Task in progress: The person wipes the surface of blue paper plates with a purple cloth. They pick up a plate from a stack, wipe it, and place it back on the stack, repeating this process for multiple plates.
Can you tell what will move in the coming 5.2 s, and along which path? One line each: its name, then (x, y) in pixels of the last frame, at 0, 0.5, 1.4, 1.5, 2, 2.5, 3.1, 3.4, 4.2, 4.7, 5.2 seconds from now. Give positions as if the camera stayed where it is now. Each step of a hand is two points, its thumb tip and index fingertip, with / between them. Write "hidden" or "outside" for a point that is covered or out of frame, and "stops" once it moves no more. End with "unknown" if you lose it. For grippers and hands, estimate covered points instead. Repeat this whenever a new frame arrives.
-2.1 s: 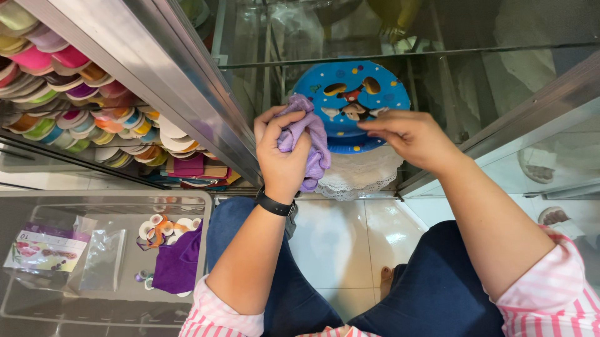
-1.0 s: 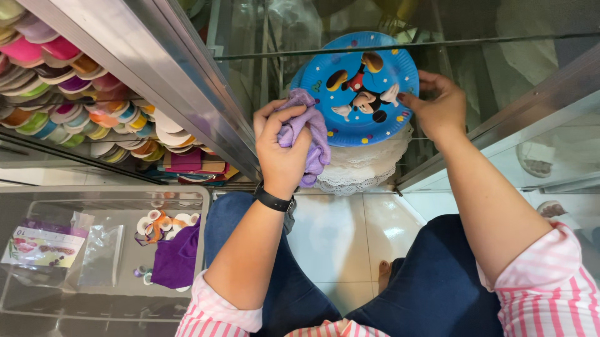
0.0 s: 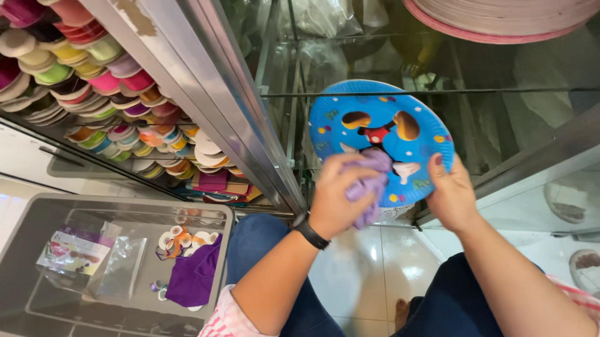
light purple cloth: (369, 185) (364, 181) (334, 167) (333, 167) (352, 177) (385, 192) (370, 185) (365, 182) (356, 184) (375, 190) (339, 175)
blue Mickey Mouse paper plate: (382, 142) (352, 192) (355, 189) (355, 188) (352, 186) (368, 163) (361, 177) (378, 160) (379, 161) (368, 167) (386, 170)
left hand: (373, 193)/(377, 177) (365, 187)/(369, 171) (334, 160)/(330, 141) (331, 159)/(326, 141) (358, 178)/(357, 156) (395, 209)/(403, 189) (381, 199)/(383, 177) (372, 190)/(376, 169) (361, 183)/(366, 162) (379, 197)/(387, 177) (341, 168)/(344, 150)
right hand: (434, 149)/(415, 147) (383, 184)/(368, 197) (384, 179)/(361, 183) (382, 179)/(359, 183) (389, 174)/(367, 185) (423, 161)/(404, 174) (399, 177)/(381, 181) (431, 154)/(403, 165) (432, 154)/(405, 159) (408, 171)/(388, 176) (438, 164)/(413, 166)

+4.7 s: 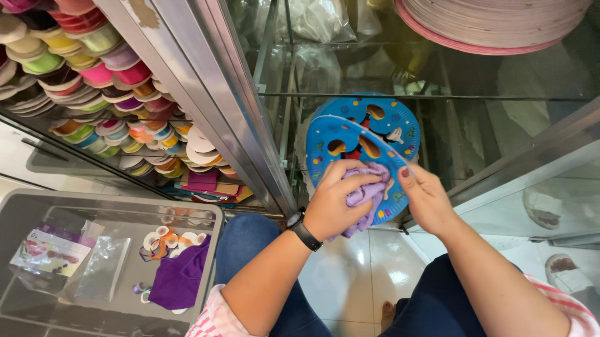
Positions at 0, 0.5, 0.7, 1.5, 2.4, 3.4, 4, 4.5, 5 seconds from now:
light purple cloth: (366, 192) (331, 177) (327, 168) (336, 180) (335, 174) (349, 180) (355, 186) (351, 200) (377, 220)
blue Mickey Mouse paper plate: (359, 170) (377, 174) (441, 196) outside hidden hidden hidden hidden hidden
blue Mickey Mouse paper plate: (366, 133) (366, 133) (366, 133) (366, 133) (364, 135) (339, 182) (362, 207) (383, 195) (367, 197)
left hand: (369, 199)/(378, 180) (333, 170)/(336, 152) (329, 163)/(333, 143) (342, 167)/(344, 148) (335, 167)/(335, 147) (353, 181)/(354, 158) (359, 187)/(365, 166) (361, 200)/(367, 187) (385, 225)/(396, 213)
right hand: (397, 175)/(379, 179) (426, 168)/(403, 170) (528, 184)/(522, 170) outside (388, 156)/(421, 133) (370, 172)/(354, 162) (388, 175)/(373, 182) (410, 159)/(392, 175) (400, 168)/(386, 179)

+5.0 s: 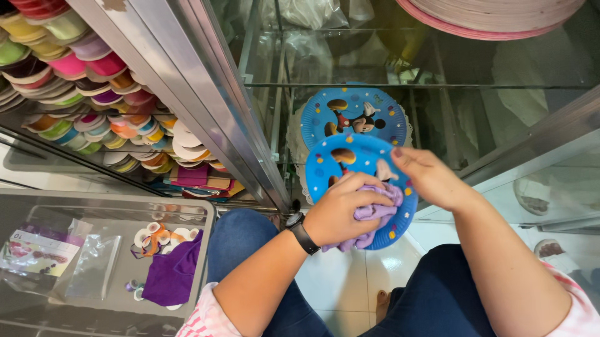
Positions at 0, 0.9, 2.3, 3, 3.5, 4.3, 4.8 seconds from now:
light purple cloth: (371, 215) (340, 178) (326, 170) (333, 168) (328, 169) (336, 175) (336, 176)
blue Mickey Mouse paper plate: (361, 191) (354, 200) (449, 206) hidden hidden hidden hidden
left hand: (380, 220)/(391, 208) (340, 168)/(343, 145) (325, 155)/(325, 135) (335, 157)/(335, 140) (328, 157)/(324, 137) (336, 165)/(335, 146) (336, 164)/(335, 146)
right hand: (394, 161)/(380, 173) (380, 170)/(361, 183) (525, 154)/(502, 161) outside (385, 141)/(390, 122) (390, 142)/(412, 121) (394, 141)/(414, 119)

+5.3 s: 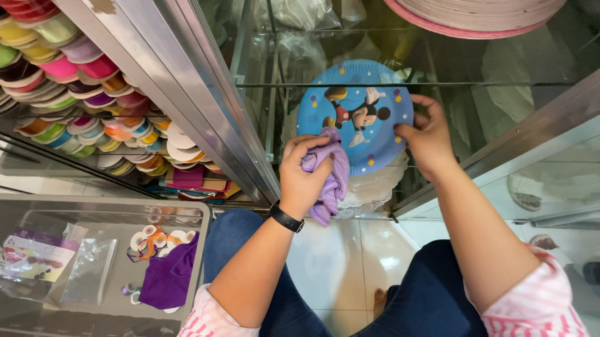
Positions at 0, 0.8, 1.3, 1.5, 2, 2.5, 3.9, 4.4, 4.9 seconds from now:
light purple cloth: (330, 174) (357, 202) (332, 178) (349, 188) (336, 201) (337, 200) (337, 210) (345, 211) (344, 211)
blue Mickey Mouse paper plate: (355, 118) (344, 166) (358, 166) (342, 168) (377, 149) outside hidden hidden hidden
left hand: (329, 162)/(327, 144) (367, 206)/(374, 184) (326, 160)/(325, 146) (345, 182)/(349, 162) (349, 192)/(359, 178) (352, 187)/(357, 175) (353, 201)/(359, 187) (357, 211)/(364, 198) (357, 210)/(364, 198)
right hand: (394, 134)/(407, 104) (384, 159)/(362, 163) (392, 162)/(368, 160) (383, 166)/(359, 161) (446, 153)/(427, 161) outside (357, 152)/(348, 147) (383, 142)/(402, 120) (395, 137)/(415, 102)

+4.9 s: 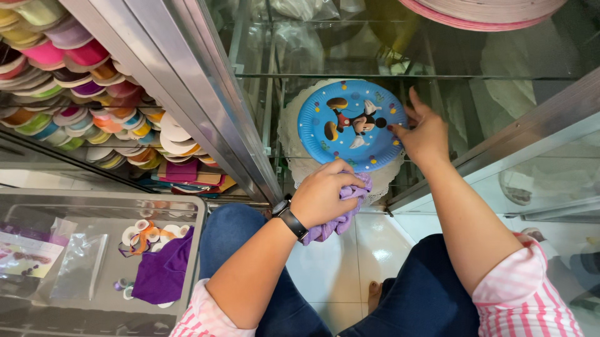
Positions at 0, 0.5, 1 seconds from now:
light purple cloth: (342, 206) (341, 194) (326, 165)
blue Mickey Mouse paper plate: (353, 124) (353, 129) (339, 160)
left hand: (355, 206)/(362, 193) (351, 181)/(357, 162) (320, 144)/(315, 131)
right hand: (393, 132)/(414, 96) (395, 144)/(390, 115) (384, 151)/(372, 148)

